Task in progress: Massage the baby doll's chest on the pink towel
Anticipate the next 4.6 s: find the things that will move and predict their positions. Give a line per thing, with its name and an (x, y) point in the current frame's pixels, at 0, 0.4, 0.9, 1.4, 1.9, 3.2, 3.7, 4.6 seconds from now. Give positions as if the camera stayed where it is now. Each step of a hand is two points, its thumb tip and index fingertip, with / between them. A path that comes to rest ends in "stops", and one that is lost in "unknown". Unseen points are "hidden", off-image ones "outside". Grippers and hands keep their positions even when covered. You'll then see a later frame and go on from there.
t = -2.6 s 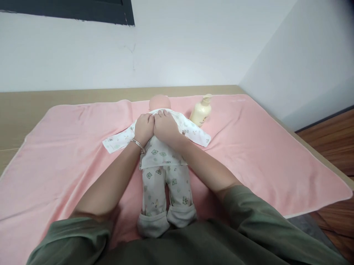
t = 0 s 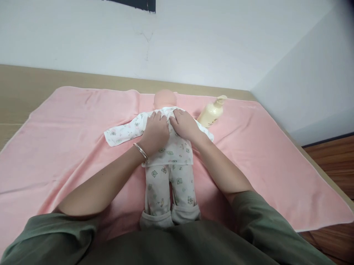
left hand: (166, 123)/(167, 126) (162, 117)/(163, 119) (163, 118)/(162, 113) (163, 119)/(163, 113) (164, 125)/(164, 126) (162, 117)/(163, 115) (164, 118)/(162, 111) (163, 117)/(163, 111)
right hand: (171, 116)/(171, 118) (169, 121)/(169, 126) (170, 117)/(170, 110) (170, 117)/(170, 109) (170, 118)/(170, 113) (169, 120)/(170, 124) (169, 115)/(172, 111) (170, 115)/(172, 113)

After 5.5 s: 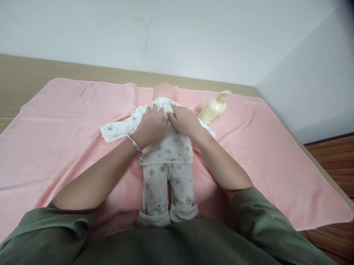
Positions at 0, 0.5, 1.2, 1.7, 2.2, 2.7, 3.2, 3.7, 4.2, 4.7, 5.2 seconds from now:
left hand: (165, 119)/(167, 121) (164, 120)/(165, 119) (160, 113)/(161, 116) (160, 113)/(161, 106) (161, 113)/(161, 106) (161, 113)/(162, 107) (164, 120)/(166, 124) (162, 114)/(161, 118) (161, 113)/(163, 120) (164, 118)/(164, 122) (158, 112)/(159, 117)
right hand: (170, 112)/(171, 115) (170, 111)/(170, 110) (169, 117)/(173, 120) (168, 114)/(168, 105) (168, 114)/(170, 104) (168, 114)/(170, 103) (169, 114)/(170, 114) (171, 111)/(171, 115) (168, 115)/(171, 122) (171, 114)/(170, 118) (165, 118)/(164, 118)

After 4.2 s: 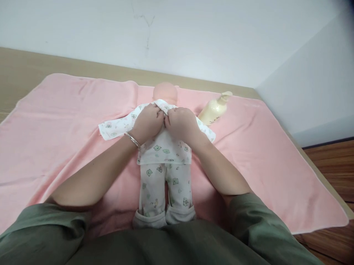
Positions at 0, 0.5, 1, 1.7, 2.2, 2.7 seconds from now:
left hand: (160, 113)/(162, 120) (163, 118)/(163, 122) (158, 111)/(158, 116) (160, 112)/(160, 106) (161, 117)/(163, 116) (161, 111)/(161, 115)
right hand: (168, 115)/(170, 122) (171, 114)/(170, 118) (164, 118)/(163, 118) (167, 112)/(169, 102) (168, 112)/(169, 102) (171, 121)/(167, 122)

